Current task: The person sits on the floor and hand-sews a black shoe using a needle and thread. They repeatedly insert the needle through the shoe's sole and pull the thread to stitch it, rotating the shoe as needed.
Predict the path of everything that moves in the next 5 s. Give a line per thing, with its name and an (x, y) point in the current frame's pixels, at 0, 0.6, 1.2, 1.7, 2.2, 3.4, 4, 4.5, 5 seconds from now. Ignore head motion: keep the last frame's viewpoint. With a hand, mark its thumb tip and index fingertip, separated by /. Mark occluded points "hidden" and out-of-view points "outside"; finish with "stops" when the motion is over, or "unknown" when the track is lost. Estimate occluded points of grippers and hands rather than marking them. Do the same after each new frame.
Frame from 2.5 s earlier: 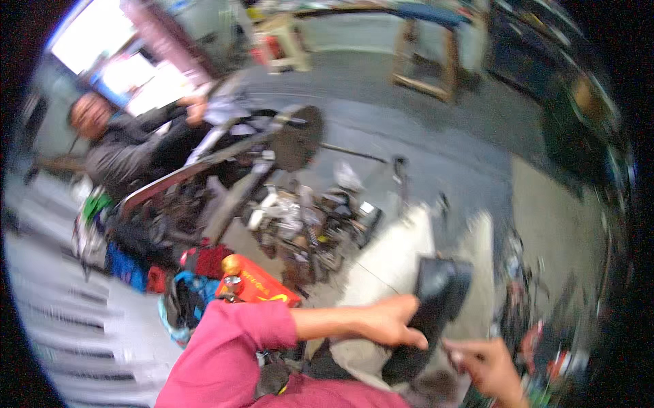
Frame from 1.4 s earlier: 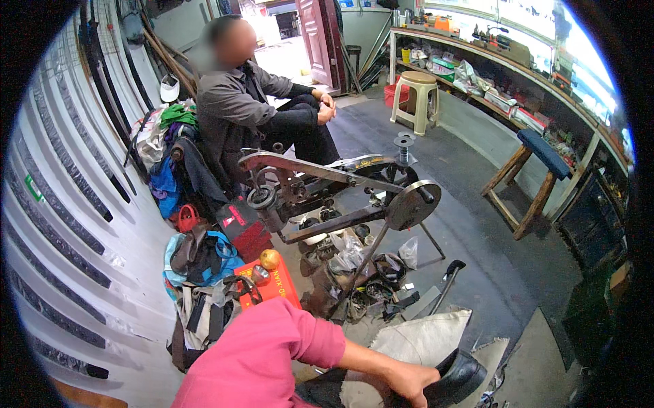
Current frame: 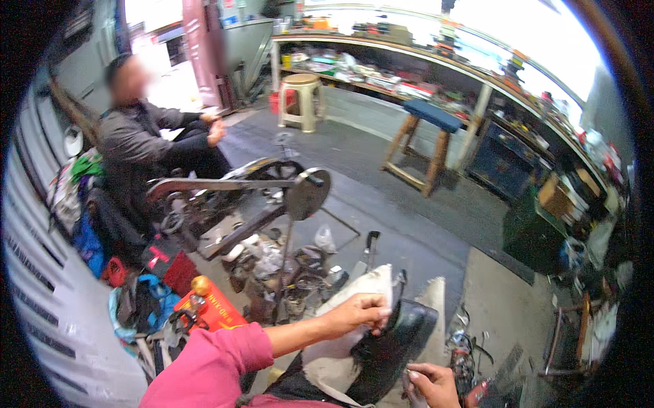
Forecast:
black leather shoe: (393, 347) (393, 348) (398, 349) (398, 346) (402, 338) (410, 337) (396, 334) (411, 325) (411, 327)
left hand: (389, 312)/(382, 321) (391, 361)/(370, 352) (397, 360)/(378, 359) (399, 358)/(382, 359) (399, 357)/(389, 356) (406, 347)/(393, 346) (373, 286)/(365, 310) (405, 354)/(399, 351) (409, 375)/(408, 367)
right hand: (411, 372)/(405, 366) (408, 370)/(401, 366) (410, 375)/(410, 370) (402, 373)/(411, 375) (411, 372)/(423, 371) (427, 377)/(426, 385) (395, 363)/(403, 368) (401, 363)/(407, 365) (414, 373)/(414, 373)

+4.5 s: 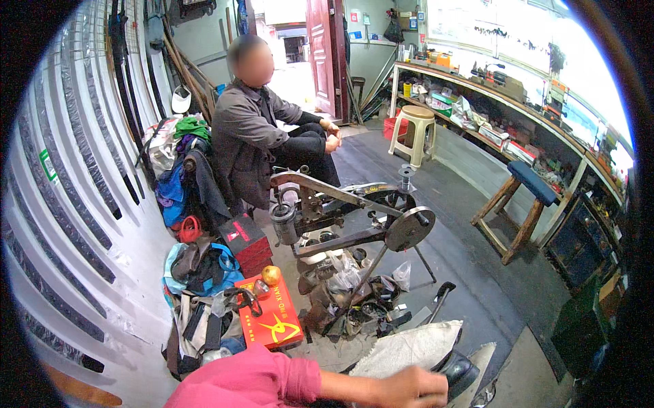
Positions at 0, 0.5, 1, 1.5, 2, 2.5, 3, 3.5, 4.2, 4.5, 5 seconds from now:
black leather shoe: (453, 379) (451, 382) (450, 382) (447, 384) (430, 392) stops
thin sewing thread: hidden (429, 381) (424, 379) (424, 378) hidden hidden hidden hidden hidden hidden (439, 403)
left hand: (438, 403)/(435, 399) outside outside outside/(439, 403) (339, 301)/(336, 287) (372, 302)/(373, 281) (412, 355)/(420, 335) (442, 329)/(453, 305) (425, 396)/(420, 381) (426, 393)/(420, 375) (424, 325)/(425, 345)

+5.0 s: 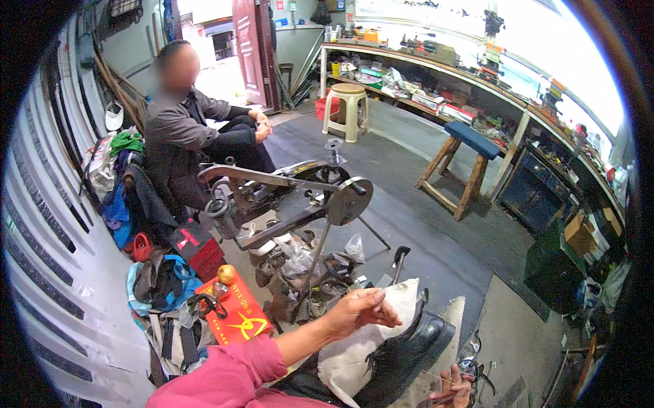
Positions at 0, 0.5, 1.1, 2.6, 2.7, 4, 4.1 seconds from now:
black leather shoe: (406, 357) (409, 354) (401, 354) (406, 358) (406, 359) (417, 348) (416, 350)
sewing awl needle: (446, 390) (431, 382) (428, 379) (424, 385) (424, 385) hidden hidden
left hand: (381, 292)/(388, 311) (384, 289)/(388, 302) (363, 260)/(360, 271) (377, 276)/(370, 272) (376, 279)/(369, 269) (410, 382)/(411, 365) (405, 387)/(405, 372)
right hand: (463, 389)/(451, 387) (414, 376)/(415, 381) (411, 369)/(418, 383) (412, 373)/(412, 387) (413, 373)/(412, 387) (419, 385)/(414, 392) (420, 384)/(414, 392)

